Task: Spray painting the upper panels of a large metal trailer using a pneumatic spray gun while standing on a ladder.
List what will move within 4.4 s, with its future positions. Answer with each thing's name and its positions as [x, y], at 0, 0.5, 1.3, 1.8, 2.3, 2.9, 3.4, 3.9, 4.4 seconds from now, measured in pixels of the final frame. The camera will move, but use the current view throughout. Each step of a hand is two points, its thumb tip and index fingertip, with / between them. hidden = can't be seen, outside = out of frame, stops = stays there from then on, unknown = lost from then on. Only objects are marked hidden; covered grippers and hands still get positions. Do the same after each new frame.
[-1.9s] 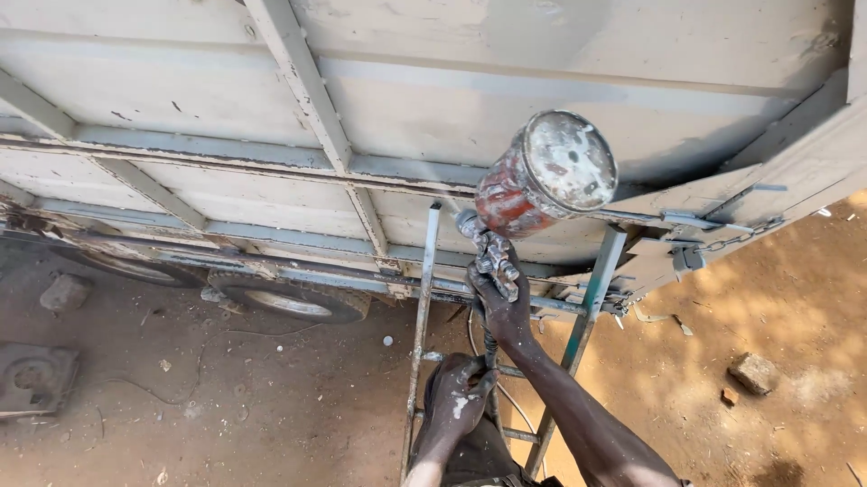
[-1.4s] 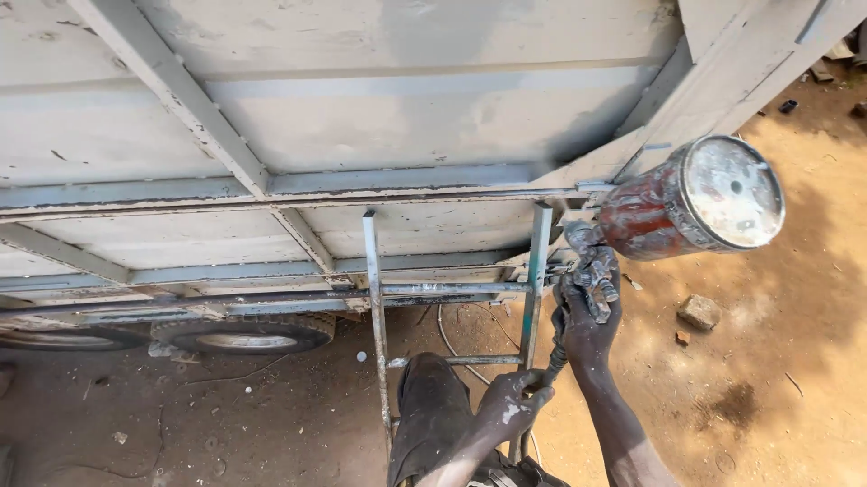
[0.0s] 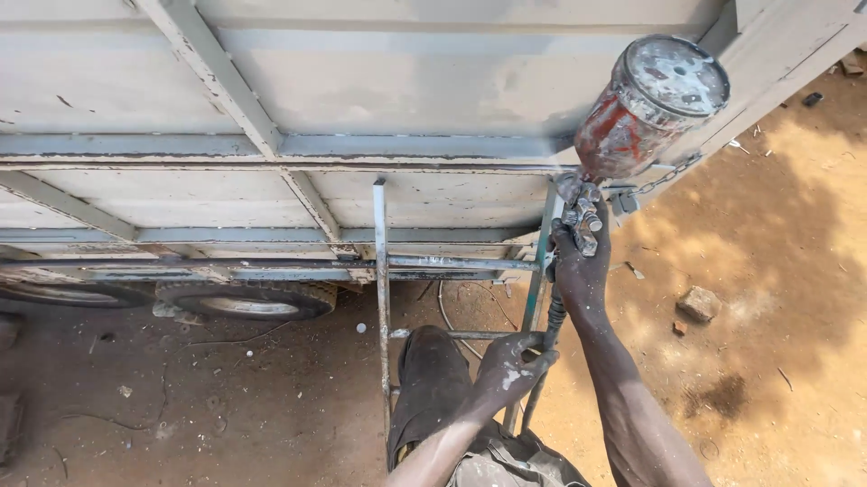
paint-stained spray gun with red cup: [616, 146] [451, 117] [352, 49] [342, 37] [370, 156] [469, 13] [512, 138] [588, 166] [686, 228]
dark air hose: [542, 368] [469, 335] [417, 319] [432, 356] [443, 347] [434, 337] [458, 327] [452, 235] [540, 223]
left hand: [552, 352]/[555, 347] [478, 302]/[478, 299] [414, 266]/[410, 256] [409, 278]/[402, 260] [442, 332]/[442, 310] [411, 274]/[407, 243] [448, 293]/[442, 266] [456, 238]/[456, 220] [537, 228]/[545, 209]
right hand: [555, 225]/[580, 194] [432, 205]/[445, 168] [341, 163]/[342, 126] [335, 159]/[329, 121] [367, 240]/[371, 230] [368, 170]/[382, 149] [446, 223]/[415, 184] [491, 193]/[478, 194] [609, 211]/[595, 199]

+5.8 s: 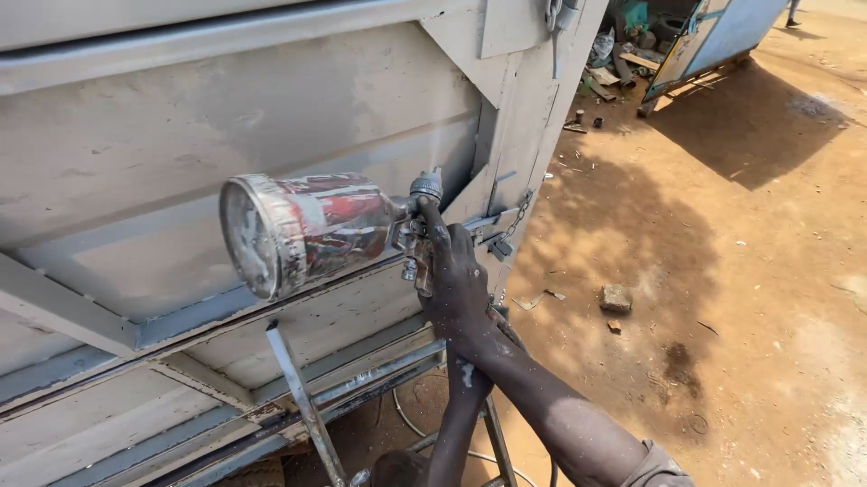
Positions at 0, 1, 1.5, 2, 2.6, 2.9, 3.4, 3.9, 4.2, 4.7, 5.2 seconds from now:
paint-stained spray gun with red cup: [359, 230] [381, 238] [392, 189] [399, 153] [349, 170] [373, 168] [366, 175] [329, 231] [377, 205] [676, 231] [811, 181]
dark air hose: [512, 338] hidden hidden [313, 363] [275, 378] [297, 381] [373, 357] [432, 377] [464, 381] [618, 440] [664, 371]
right hand: [424, 269]/[426, 205] [429, 313]/[439, 227] unknown

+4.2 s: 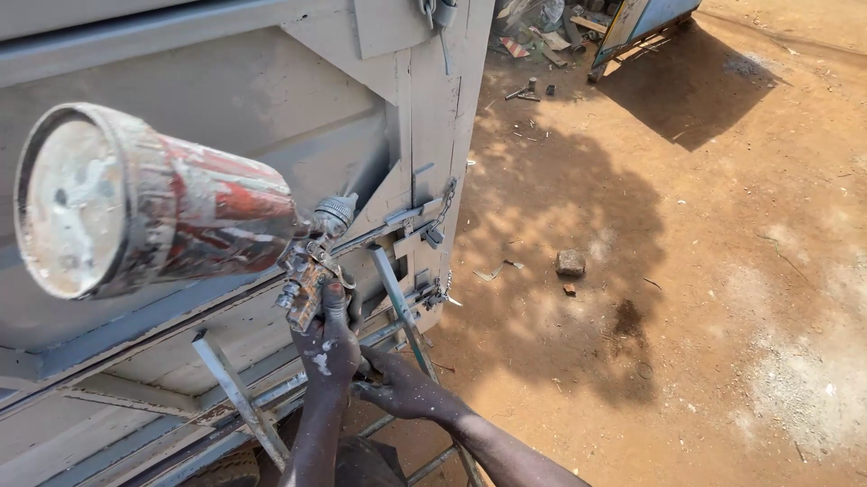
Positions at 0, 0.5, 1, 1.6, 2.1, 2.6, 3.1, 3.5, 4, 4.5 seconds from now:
paint-stained spray gun with red cup: [237, 223] [525, 229] [638, 176] [629, 210] [572, 240] [489, 261] [368, 308] [278, 284] [129, 319] [145, 282]
dark air hose: [360, 376] [479, 420] [523, 355] [528, 381] [509, 412] [470, 409] [392, 451] [341, 457] [269, 478] [248, 486]
left hand: [332, 282]/[349, 285] [510, 298]/[470, 259] [549, 336]/[521, 286] [507, 346]/[497, 322] [437, 359]/[440, 346] [390, 376]/[394, 370] [298, 401]/[303, 392] [273, 421]/[282, 415] [245, 447]/[252, 437] [248, 443]/[257, 432]
right hand: [354, 379]/[346, 348] [478, 314]/[488, 265] [560, 243]/[550, 239] [558, 276]/[556, 276] [522, 307]/[529, 301] [459, 329]/[455, 311] [352, 367]/[347, 358] [291, 369]/[292, 356] [164, 407]/[181, 382] [155, 393]/[147, 389]

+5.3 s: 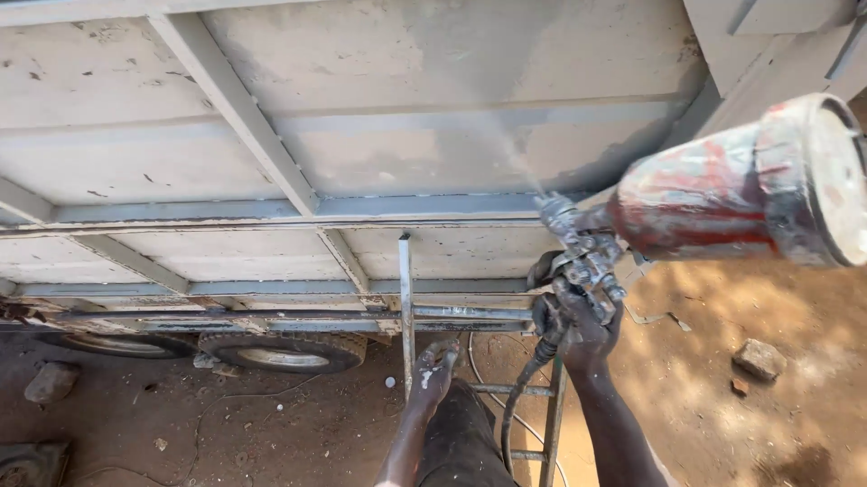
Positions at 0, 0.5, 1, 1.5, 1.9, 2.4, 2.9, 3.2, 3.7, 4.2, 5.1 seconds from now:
paint-stained spray gun with red cup: [664, 219] [683, 350] [755, 485] [712, 449] [646, 424] [612, 440] [649, 395] [640, 385] [523, 305] [397, 315] [438, 300]
dark air hose: [511, 406] outside outside outside [573, 479] outside [532, 473] [515, 467] [459, 439] [396, 470] [409, 454]
left hand: [457, 343]/[456, 340] [506, 357]/[491, 342] [512, 336]/[503, 308] [491, 344]/[500, 308] [482, 347]/[483, 315] [453, 354]/[460, 319] [456, 361]/[467, 323] [456, 359]/[467, 322] [440, 386]/[449, 380] [367, 428]/[385, 437] [411, 452]/[412, 436]
right hand: [567, 284]/[564, 287] [626, 408]/[626, 392] outside [644, 470]/[651, 469] [597, 455]/[600, 451] [558, 466]/[560, 448] [578, 409]/[587, 391] [567, 401]/[578, 392] [491, 374]/[496, 354] [389, 390]/[395, 358] [420, 363]/[428, 343]

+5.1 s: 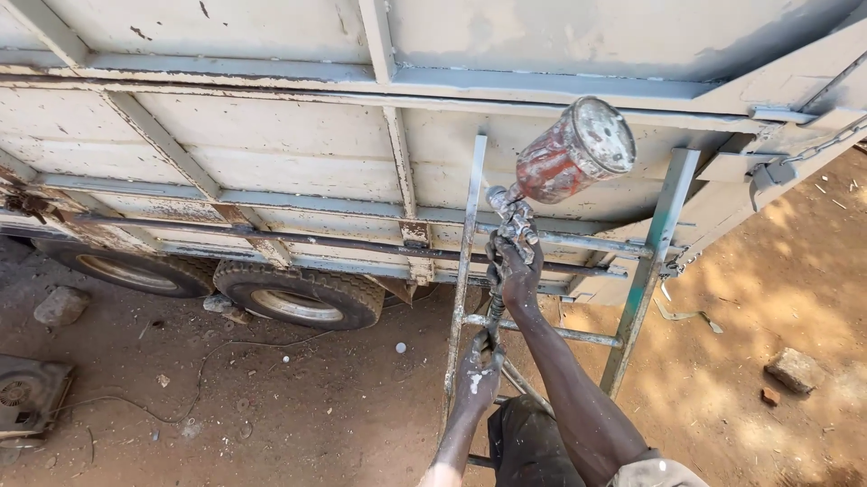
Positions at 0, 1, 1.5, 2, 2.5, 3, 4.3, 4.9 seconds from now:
paint-stained spray gun with red cup: [546, 176] [807, 226] [635, 208] [755, 233] [613, 231] [708, 243] [726, 245] [701, 220]
dark air hose: [496, 349] [619, 391] [555, 355] [601, 385] [551, 357] [592, 388] [609, 386] [666, 407]
left hand: [501, 345]/[499, 330] [617, 373]/[609, 348] [572, 359]/[558, 337] [587, 361]/[585, 346] [556, 351]/[557, 338] [579, 368]/[584, 358] [570, 365]/[575, 358] [588, 367]/[595, 362]
right hand: [512, 252]/[522, 233] [723, 296]/[743, 284] [590, 278]/[589, 274] [672, 301]/[703, 285] [588, 290]/[574, 282] [648, 303]/[672, 282] [662, 289]/[681, 269] [684, 276]/[720, 248]

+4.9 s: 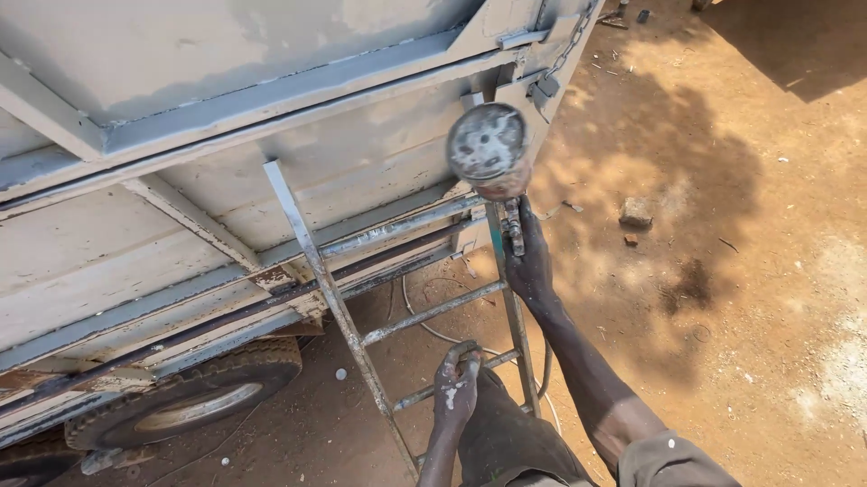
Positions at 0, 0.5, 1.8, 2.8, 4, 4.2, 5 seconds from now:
paint-stained spray gun with red cup: [497, 176] [469, 160] [620, 153] [313, 225] [279, 327] [372, 251] [490, 187]
dark air hose: [547, 363] [551, 361] [540, 344] [400, 409] [380, 415] [402, 388] [479, 350]
left hand: [475, 356]/[480, 346] [466, 359]/[469, 347] [470, 367]/[474, 354] [397, 429]/[393, 409] [378, 440]/[380, 425] [383, 431]/[383, 418] [434, 372]/[437, 362]
right hand: [509, 233]/[524, 195] [495, 220]/[502, 177] [558, 218]/[566, 189] [325, 312]/[338, 268] [312, 374]/[307, 336] [360, 313]/[368, 277] [487, 257]/[490, 237]

